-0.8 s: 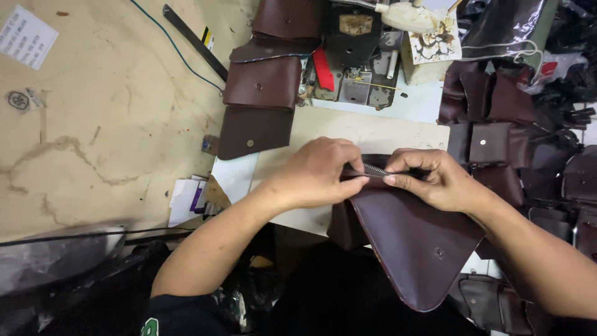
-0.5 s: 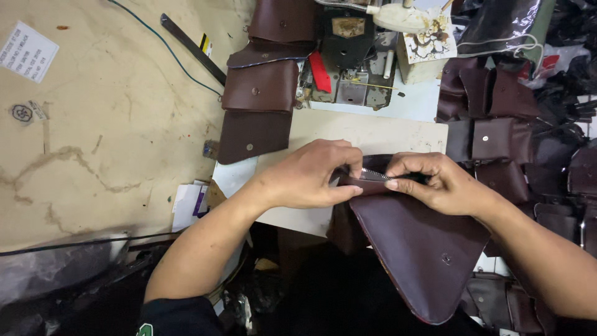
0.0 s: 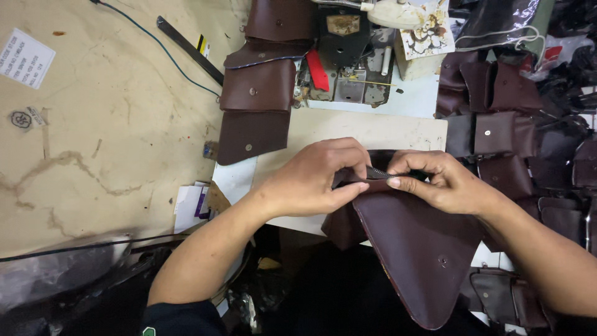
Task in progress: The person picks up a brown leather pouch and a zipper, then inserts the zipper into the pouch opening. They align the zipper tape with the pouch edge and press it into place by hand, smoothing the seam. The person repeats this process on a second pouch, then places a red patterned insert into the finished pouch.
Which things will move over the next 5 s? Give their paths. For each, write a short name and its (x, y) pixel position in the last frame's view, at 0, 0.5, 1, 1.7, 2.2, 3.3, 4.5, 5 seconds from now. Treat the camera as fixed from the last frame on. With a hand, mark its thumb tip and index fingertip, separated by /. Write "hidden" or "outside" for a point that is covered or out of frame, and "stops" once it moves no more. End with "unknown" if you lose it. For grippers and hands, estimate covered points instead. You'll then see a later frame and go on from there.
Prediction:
brown leather pouch with zipper: (403, 224) (404, 225) (403, 225) (405, 226) (408, 229) (413, 234) (413, 236) (416, 238)
left hand: (363, 188)/(359, 183) (364, 185)/(359, 179) (362, 185)/(357, 179) (365, 184)/(360, 180) (366, 182)/(355, 184) (372, 205)/(374, 199) (364, 199)/(366, 191) (362, 202)/(360, 196)
right hand: (391, 183)/(386, 186) (392, 183)/(386, 185) (394, 183)/(385, 186) (383, 186)/(381, 189) (382, 190)/(384, 194) (394, 196)/(394, 199) (384, 200)/(388, 202) (388, 200)/(396, 206)

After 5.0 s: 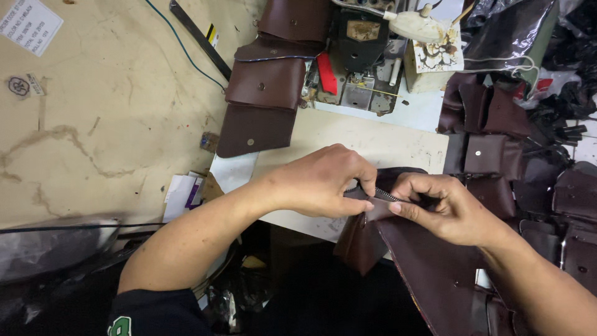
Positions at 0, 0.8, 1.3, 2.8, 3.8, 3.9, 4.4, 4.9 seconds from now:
brown leather pouch with zipper: (417, 247) (418, 250) (416, 252) (404, 258) (389, 259) (386, 258) (357, 237) (334, 190)
left hand: (367, 207)/(365, 201) (378, 215)/(372, 198) (378, 206)/(372, 197) (372, 205)/(375, 194) (361, 209)/(360, 197) (357, 212)/(356, 202) (319, 197)/(314, 192) (371, 211)/(352, 120)
right hand: (392, 208)/(399, 214) (395, 208)/(396, 217) (393, 210)/(387, 207) (379, 209)/(372, 206) (370, 217)/(368, 214) (365, 217)/(364, 212) (366, 212)/(369, 207) (375, 196)/(387, 132)

